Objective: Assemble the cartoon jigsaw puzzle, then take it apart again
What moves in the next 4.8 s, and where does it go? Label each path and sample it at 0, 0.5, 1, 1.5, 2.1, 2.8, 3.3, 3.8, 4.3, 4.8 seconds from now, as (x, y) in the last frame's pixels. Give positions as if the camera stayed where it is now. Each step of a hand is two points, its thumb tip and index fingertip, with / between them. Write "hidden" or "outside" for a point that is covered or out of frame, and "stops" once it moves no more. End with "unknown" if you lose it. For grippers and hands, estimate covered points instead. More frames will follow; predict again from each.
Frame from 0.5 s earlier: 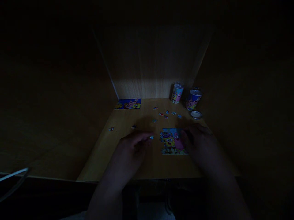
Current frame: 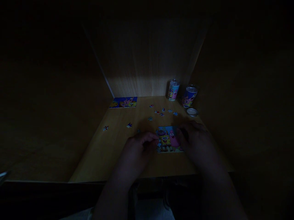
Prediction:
left hand: (156, 142)/(160, 142) (156, 142)/(161, 143) (155, 142)/(159, 141) (152, 141)/(160, 140) (140, 139)/(148, 134) (137, 132)/(141, 130) (140, 131)/(143, 131) (137, 130)/(142, 133) (140, 134)/(146, 134) (148, 154)/(153, 159)

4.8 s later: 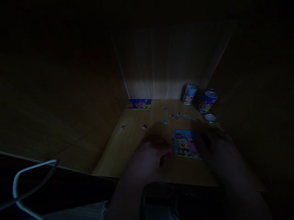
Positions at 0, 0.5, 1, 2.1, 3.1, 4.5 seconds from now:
left hand: (165, 156)/(170, 162) (165, 165)/(165, 169) (163, 161)/(160, 167) (151, 135)/(153, 140) (151, 135)/(153, 139) (157, 139)/(159, 144)

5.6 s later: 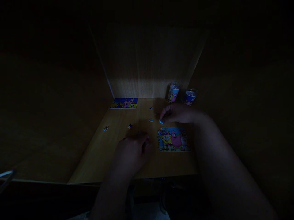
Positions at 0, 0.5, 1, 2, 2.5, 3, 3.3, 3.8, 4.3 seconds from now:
light blue jigsaw edge piece: (162, 122) (159, 129) stops
light blue jigsaw piece: hidden hidden hidden (167, 117) hidden hidden hidden (155, 131) (156, 131)
left hand: (147, 143)/(150, 146) (154, 151)/(162, 151) (154, 151)/(162, 150) (134, 132)/(135, 131) (135, 132)/(136, 133) (134, 132)/(136, 133) (134, 132)/(136, 132) (142, 133)/(146, 134) (150, 140)/(156, 139)
right hand: (163, 122)/(161, 121) (161, 128)/(158, 128) (161, 129)/(158, 128) (168, 114)/(166, 115) (167, 119)/(168, 120) (169, 121)/(169, 120) (166, 121)/(166, 121) (157, 133)/(156, 131) (158, 128)/(158, 127)

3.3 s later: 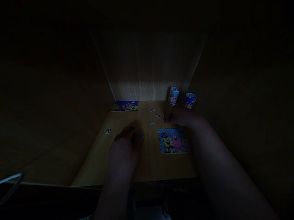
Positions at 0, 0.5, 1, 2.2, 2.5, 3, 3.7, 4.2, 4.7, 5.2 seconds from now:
light blue jigsaw piece: hidden (155, 134) (156, 135) hidden hidden (146, 125) stops
blue-green jigsaw piece: hidden hidden hidden hidden hidden (139, 140) (143, 142) (143, 136) (142, 140) (148, 141)
left hand: (135, 135)/(137, 134) (143, 136)/(147, 137) (151, 142)/(157, 142) (153, 142)/(157, 138) (146, 137)/(148, 130) (118, 140)/(128, 130) (135, 140)/(140, 140) (142, 143)/(139, 141) (137, 143)/(138, 144) (144, 141)/(148, 138)
right hand: (167, 123)/(166, 123) (158, 135)/(157, 133) (159, 131)/(159, 129) (171, 111)/(172, 110) (169, 112)/(170, 113) (161, 118)/(156, 119) (158, 123)/(152, 122) (159, 123)/(155, 123) (158, 132)/(162, 131) (158, 132)/(161, 131)

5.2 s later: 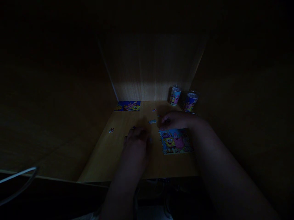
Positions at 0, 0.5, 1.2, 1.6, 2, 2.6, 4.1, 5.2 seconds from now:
blue-green jigsaw piece: (150, 140) (151, 139) (158, 133) (158, 133) (159, 134) (158, 132) stops
left hand: (146, 140)/(150, 137) (149, 140)/(149, 138) (155, 136)/(155, 132) (156, 137)/(157, 132) (157, 137)/(159, 137) (141, 135)/(147, 131) (115, 132)/(119, 129) (140, 132)/(143, 130)
right hand: (160, 131)/(163, 130) (158, 130)/(168, 131) (160, 131)/(164, 133) (159, 131)/(162, 132) (162, 133)/(162, 132) (160, 125)/(152, 123) (169, 112)/(167, 111) (159, 123)/(154, 124)

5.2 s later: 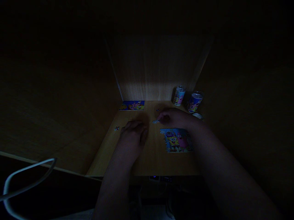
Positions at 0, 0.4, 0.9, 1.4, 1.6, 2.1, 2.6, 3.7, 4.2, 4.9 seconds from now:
light blue jigsaw piece: (158, 122) (156, 132) (156, 133) (160, 133) (159, 133) (158, 133) (158, 133) (158, 133) (160, 134) (158, 128)
left hand: (145, 130)/(147, 129) (150, 134)/(154, 132) (153, 135)/(156, 134) (153, 135)/(155, 133) (153, 135)/(155, 133) (155, 135)/(156, 133) (155, 135)/(155, 133) (154, 136)/(155, 134) (156, 136)/(158, 135) (148, 136)/(154, 122)
right hand: (163, 123)/(158, 123) (160, 130)/(156, 134) (164, 125)/(161, 126) (163, 136)/(163, 132) (162, 136)/(162, 132) (162, 136)/(162, 133) (162, 136)/(162, 132) (162, 137)/(163, 133) (162, 136)/(162, 133) (162, 130)/(163, 128)

